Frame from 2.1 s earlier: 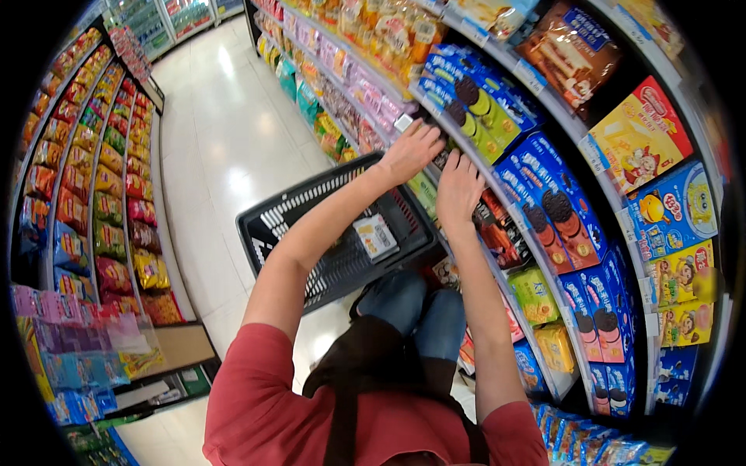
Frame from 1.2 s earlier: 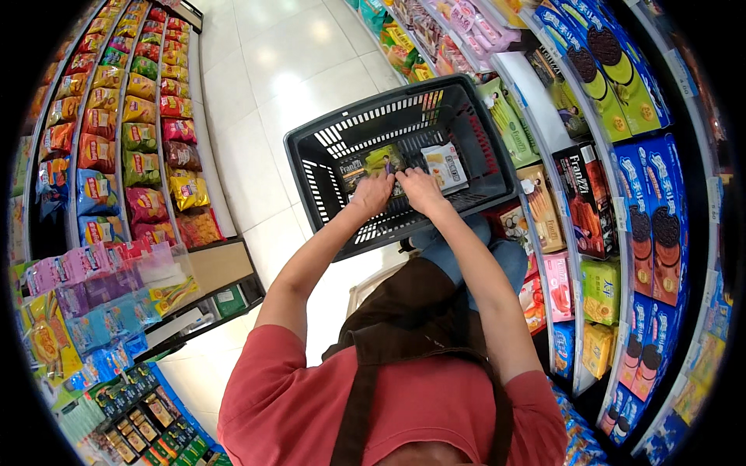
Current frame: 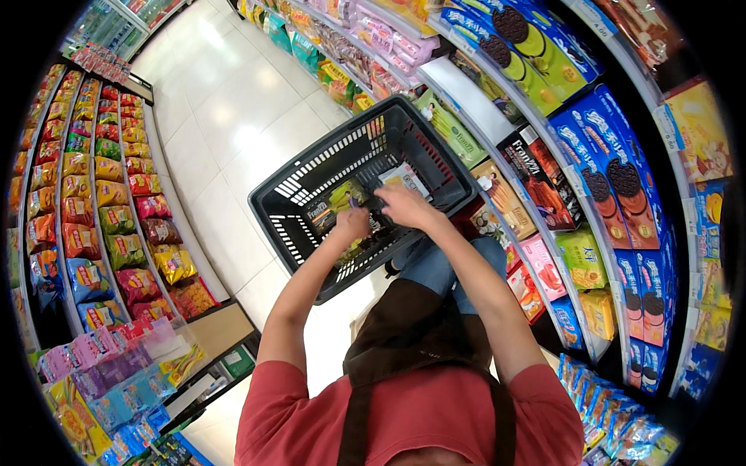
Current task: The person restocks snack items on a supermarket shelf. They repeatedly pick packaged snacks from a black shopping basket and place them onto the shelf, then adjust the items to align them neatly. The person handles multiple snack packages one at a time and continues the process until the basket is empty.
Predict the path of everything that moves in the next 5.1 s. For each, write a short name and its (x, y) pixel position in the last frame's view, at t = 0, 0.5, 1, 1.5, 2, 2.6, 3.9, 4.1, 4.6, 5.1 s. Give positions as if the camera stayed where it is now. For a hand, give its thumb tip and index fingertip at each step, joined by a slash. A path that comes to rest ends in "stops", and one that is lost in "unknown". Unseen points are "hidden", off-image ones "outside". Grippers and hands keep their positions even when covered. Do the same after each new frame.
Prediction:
green and black Franzzi cookie box: (490, 89) (487, 89) (484, 90) (481, 90) (443, 104) (349, 207) (341, 204) (344, 202) (338, 204) (338, 204)
left hand: (366, 228)/(361, 219) (456, 100)/(464, 79) (479, 80)/(493, 65) (468, 80)/(485, 67) (431, 111)/(440, 91) (351, 215)/(352, 196) (327, 214)/(327, 196) (324, 211)/(324, 194) (401, 177)/(398, 152) (509, 141)/(499, 110)
right hand: (386, 209)/(381, 194) (493, 112)/(495, 94) (496, 101)/(500, 86) (501, 100)/(503, 83) (467, 133)/(465, 105) (383, 206)/(373, 189) (361, 219)/(356, 200) (375, 210)/(371, 194) (505, 241)/(510, 227) (542, 250)/(573, 236)

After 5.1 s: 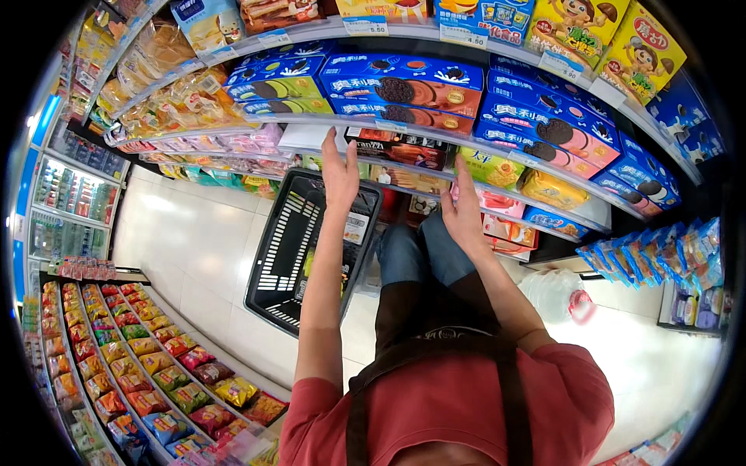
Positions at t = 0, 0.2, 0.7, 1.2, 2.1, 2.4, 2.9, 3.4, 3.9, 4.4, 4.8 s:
red and black Franzzi cookie box: (400, 148) (402, 150) (399, 148) (350, 194) (323, 286) (330, 289) (328, 282) stops
red and black Franzzi cookie box: hidden hidden hidden (409, 137) (409, 137) (409, 137) (409, 137) (409, 137) (401, 141) (400, 143) (390, 145)
left hand: (353, 143)/(334, 130) (357, 136)/(343, 125) (349, 144)/(341, 134) (303, 207)/(299, 194) (313, 307)/(304, 307) (323, 307)/(313, 305) (325, 298)/(312, 298) (319, 250)/(297, 243) (355, 153)/(334, 128) (364, 141)/(358, 120) (355, 157)/(337, 130)
right hand: (446, 190)/(461, 157) (438, 185)/(455, 152) (431, 191)/(451, 157) (400, 226)/(407, 186) (336, 268)/(336, 255) (341, 269)/(338, 251) (336, 271)/(335, 259) (372, 226)/(372, 195) (424, 176)/(450, 143) (418, 169)/(441, 139) (412, 177)/(429, 142)

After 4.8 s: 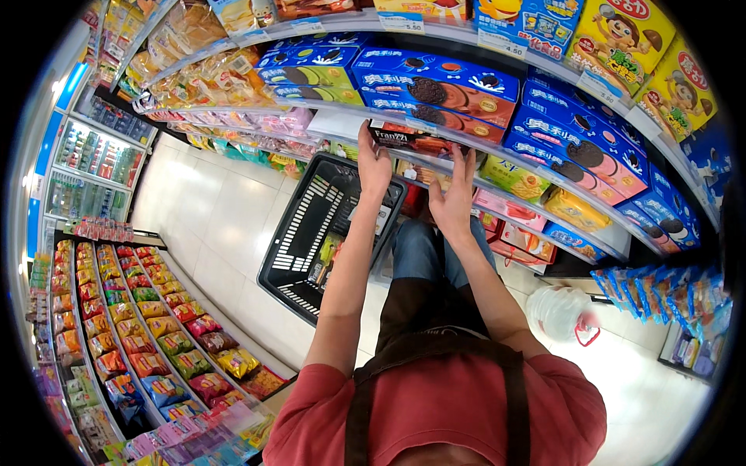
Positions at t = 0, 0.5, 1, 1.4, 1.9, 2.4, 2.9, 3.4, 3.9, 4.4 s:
red and black Franzzi cookie box: (417, 142) (388, 150) (322, 237) (319, 256) (320, 259) (316, 250) stops
left hand: (381, 150)/(365, 121) (352, 180)/(328, 155) (314, 268)/(295, 260) (318, 286)/(300, 279) (318, 283)/(300, 277) (317, 277)/(302, 272) (317, 240)/(297, 234) (359, 124)/(347, 110) (379, 106)/(374, 104) (385, 110)/(380, 105)
right hand: (436, 178)/(456, 144) (409, 202)/(417, 162) (348, 242)/(335, 223) (339, 247)/(326, 238) (341, 246)/(324, 241) (338, 251)/(326, 245) (392, 196)/(389, 172) (421, 147)/(435, 123) (423, 142)/(433, 118) (420, 142)/(429, 124)

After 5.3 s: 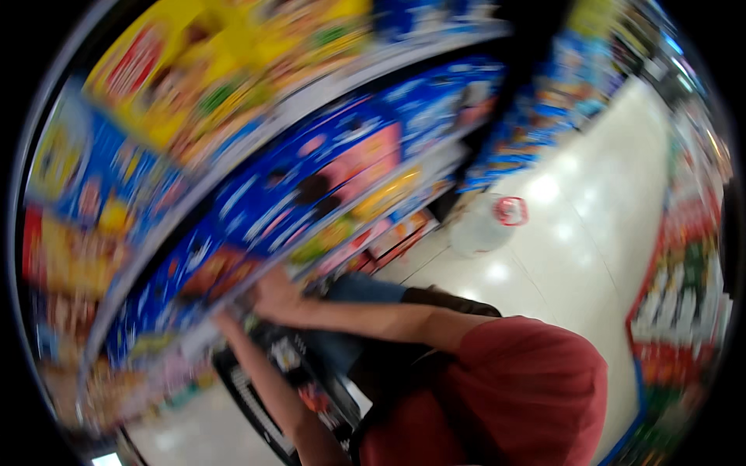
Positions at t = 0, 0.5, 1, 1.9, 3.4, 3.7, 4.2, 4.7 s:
red and black Franzzi cookie box: (242, 305) (241, 286) (232, 317) (301, 419) (316, 404) stops
left hand: (215, 291)/(208, 287) (218, 303)/(205, 300) (228, 348)/(210, 348) (320, 438)/(312, 444) (344, 415)/(326, 423) (323, 410)/(304, 415) (301, 302)/(271, 294) (308, 252)/(273, 247)
right hand: (248, 295)/(240, 274) (271, 297)/(262, 257) (274, 327)/(249, 296) (306, 405)/(280, 402) (318, 394)/(297, 393) (344, 330)/(320, 322) (379, 258)/(362, 226) (367, 256)/(356, 216)

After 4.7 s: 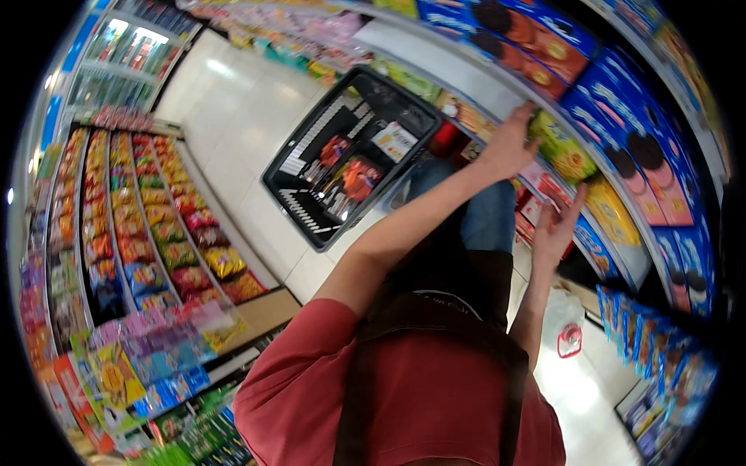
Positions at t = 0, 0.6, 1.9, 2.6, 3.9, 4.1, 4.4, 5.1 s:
green cracker pack: (561, 147) (560, 141) (325, 159) (323, 164) stops
green cracker pack: (526, 104) (526, 104) (526, 104) (526, 104) hidden hidden hidden (541, 123)
left hand: (535, 140)/(528, 102) (542, 147)/(539, 111) (329, 180)/(313, 171) (319, 192)/(309, 185) (528, 115)/(529, 96) (538, 115)/(540, 108) (540, 118)/(543, 112) (528, 122)/(517, 89)
right hand: (548, 203)/(582, 184) (551, 190)/(582, 174) (351, 171)/(349, 145) (336, 185)/(324, 166) (552, 164)/(589, 152) (553, 158)/(587, 148) (551, 155)/(585, 147) (533, 160)/(569, 144)

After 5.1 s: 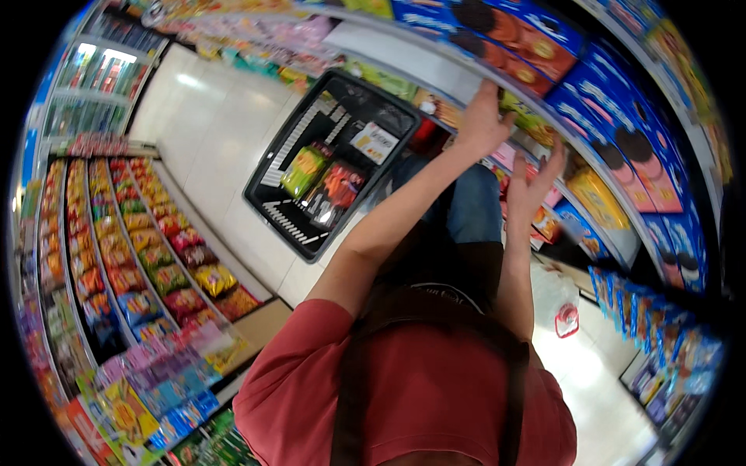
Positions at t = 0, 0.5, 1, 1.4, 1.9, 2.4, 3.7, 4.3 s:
green cracker pack: (527, 119) (413, 115) (315, 184) (312, 194) (303, 189) (310, 177) (302, 175) (302, 175)
left hand: (512, 116)/(499, 83) (400, 138)/(367, 108) (321, 202)/(302, 196) (319, 212)/(306, 208) (302, 206)/(294, 205) (325, 185)/(312, 184) (410, 177)/(401, 149) (569, 186)/(564, 136)
right hand: (519, 154)/(555, 136) (425, 172)/(446, 130) (342, 200)/(333, 167) (333, 199)/(321, 173) (316, 213)/(310, 184) (333, 200)/(335, 184) (505, 249)/(518, 226) (603, 226)/(625, 221)

